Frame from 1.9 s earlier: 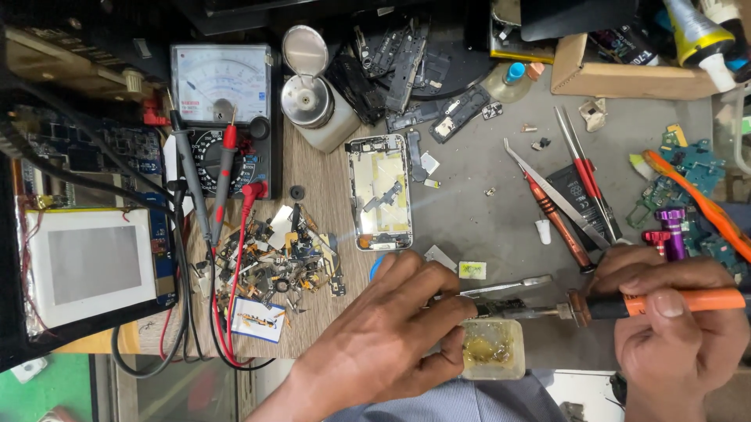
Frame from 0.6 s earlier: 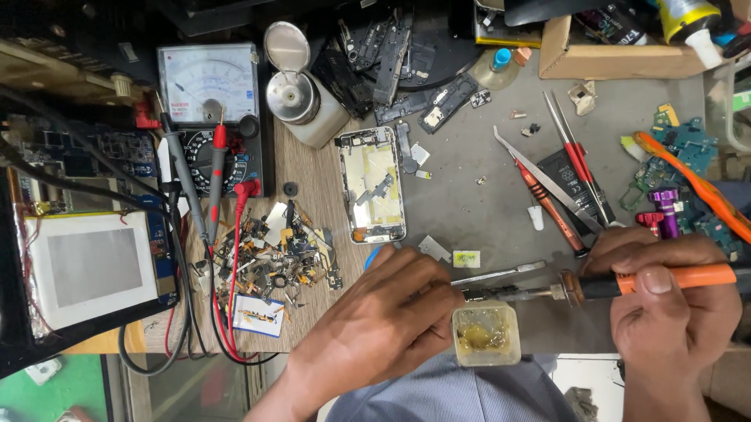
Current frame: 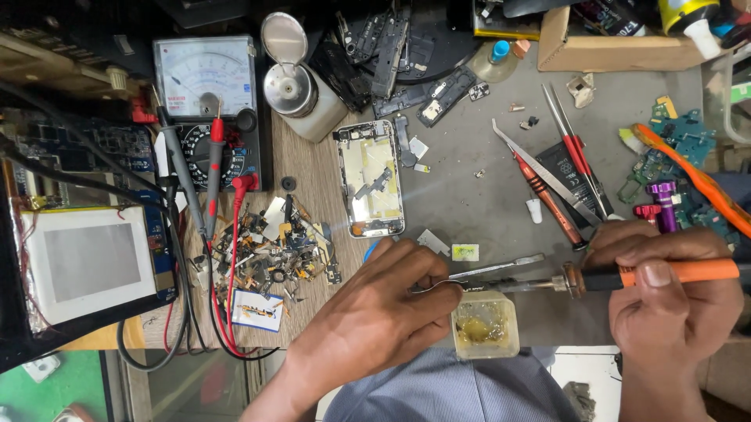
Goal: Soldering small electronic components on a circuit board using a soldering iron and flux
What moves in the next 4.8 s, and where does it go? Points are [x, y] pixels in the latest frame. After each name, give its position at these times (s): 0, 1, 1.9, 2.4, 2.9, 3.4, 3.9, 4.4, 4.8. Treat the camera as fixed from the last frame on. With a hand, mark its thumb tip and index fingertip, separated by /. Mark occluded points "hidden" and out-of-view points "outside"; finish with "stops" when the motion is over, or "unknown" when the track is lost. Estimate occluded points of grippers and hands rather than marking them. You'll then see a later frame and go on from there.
thin solder wire: [434, 286] [435, 285] [435, 285] [446, 281] [457, 283] stops

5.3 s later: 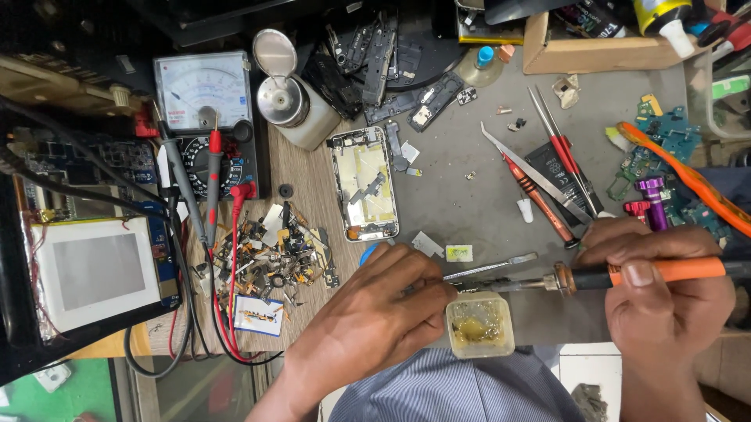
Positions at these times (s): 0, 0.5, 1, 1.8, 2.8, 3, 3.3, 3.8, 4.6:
orange-handled soldering iron: [607, 277] [604, 277] [602, 275] [601, 270] [622, 283] [617, 292] [617, 292] [613, 281] [610, 269]
right hand: [632, 259]/[623, 255] [630, 262]/[617, 257] [627, 255]/[618, 253] [625, 247]/[616, 253] [642, 291]/[638, 265] [631, 296]/[622, 274] [625, 288]/[621, 273] [624, 278]/[634, 278] [625, 264]/[619, 256]

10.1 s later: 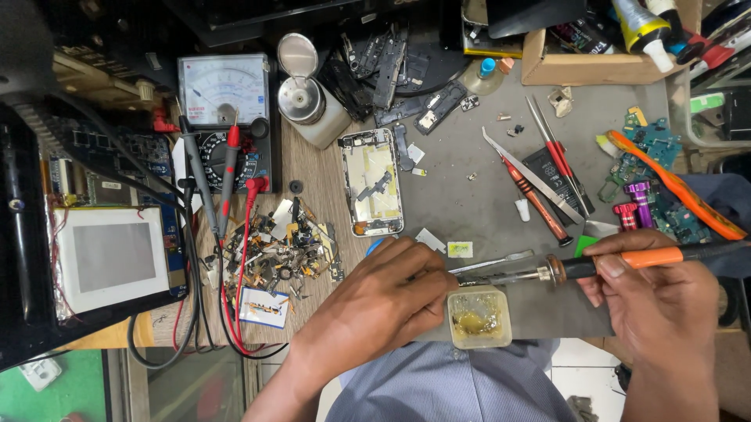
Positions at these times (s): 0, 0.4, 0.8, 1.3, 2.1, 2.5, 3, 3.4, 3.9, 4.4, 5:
orange-handled soldering iron: [593, 266] [593, 266] [593, 265] [596, 264] [597, 269] [611, 264] [639, 276] [647, 285] [665, 285] stops
red-handled tweezers: [554, 154] [554, 154] [554, 154] [554, 154] [554, 154] [554, 154] [554, 154] [511, 165] [437, 186] [452, 251] [459, 306]
narrow phone circuit board: [473, 281] [473, 281] [473, 281] [473, 281] [473, 281] [474, 253] [480, 256] [480, 256] [480, 256] [478, 258] [490, 285]
left hand: [456, 304]/[448, 295] [456, 302]/[449, 293] [456, 303]/[450, 293] [456, 299]/[449, 294] [455, 301]/[450, 293] [449, 250]/[456, 239] [512, 176]/[536, 160] [569, 142]/[573, 145] [449, 210]/[439, 225] [451, 262]/[451, 239] [470, 305]/[463, 295]
right hand: [605, 258]/[604, 268] [607, 258]/[600, 264] [608, 256]/[602, 267] [612, 255]/[600, 258] [615, 261]/[602, 254] [631, 256]/[611, 252] [664, 273]/[640, 263] [671, 282]/[649, 273] [695, 281]/[664, 270] [690, 279]/[660, 269] [693, 281]/[662, 275]

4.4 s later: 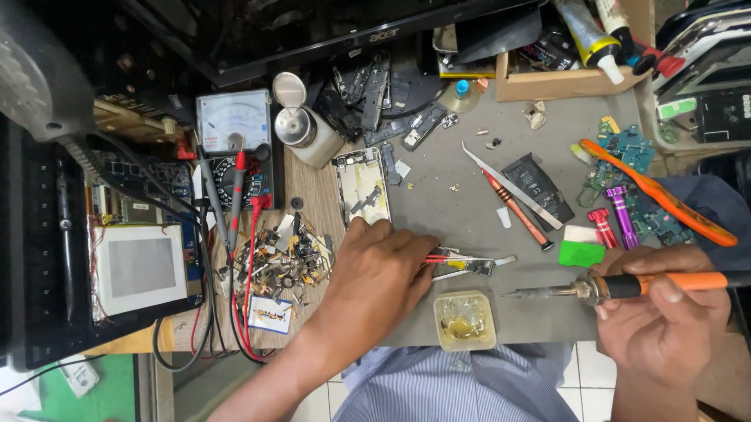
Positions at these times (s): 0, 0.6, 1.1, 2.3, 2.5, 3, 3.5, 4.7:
red-handled tweezers: [439, 259] [441, 310] [432, 308] [422, 271] [430, 300] [428, 294] [386, 288] [428, 315]
narrow phone circuit board: [458, 264] [464, 287] [458, 293] [453, 268] [455, 289] [455, 292] [444, 291] [461, 287]
left hand: [432, 268]/[432, 247] [445, 306]/[439, 297] [430, 318]/[436, 288] [426, 291]/[421, 274] [423, 310]/[426, 300] [424, 316]/[427, 293] [395, 297]/[400, 276] [439, 320]/[444, 298]

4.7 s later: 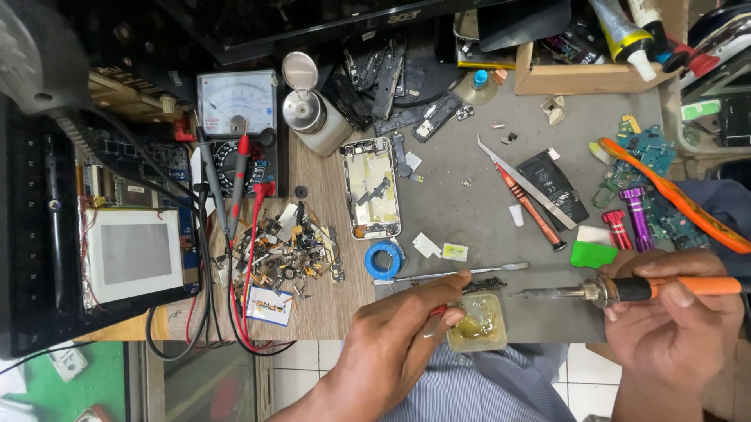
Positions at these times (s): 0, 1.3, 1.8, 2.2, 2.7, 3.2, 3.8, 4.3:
orange-handled soldering iron: [642, 288] [634, 288] [633, 289] [632, 289] stops
red-handled tweezers: [438, 313] [438, 310] [436, 310] [438, 310] [423, 296] [429, 306] stops
left hand: [453, 319]/[458, 297] [463, 317]/[467, 290] [460, 318]/[466, 292] [464, 319]/[468, 292] [442, 301]/[452, 284] [453, 313]/[459, 289] stops
right hand: [670, 284]/[642, 277] [659, 287]/[635, 277] stops

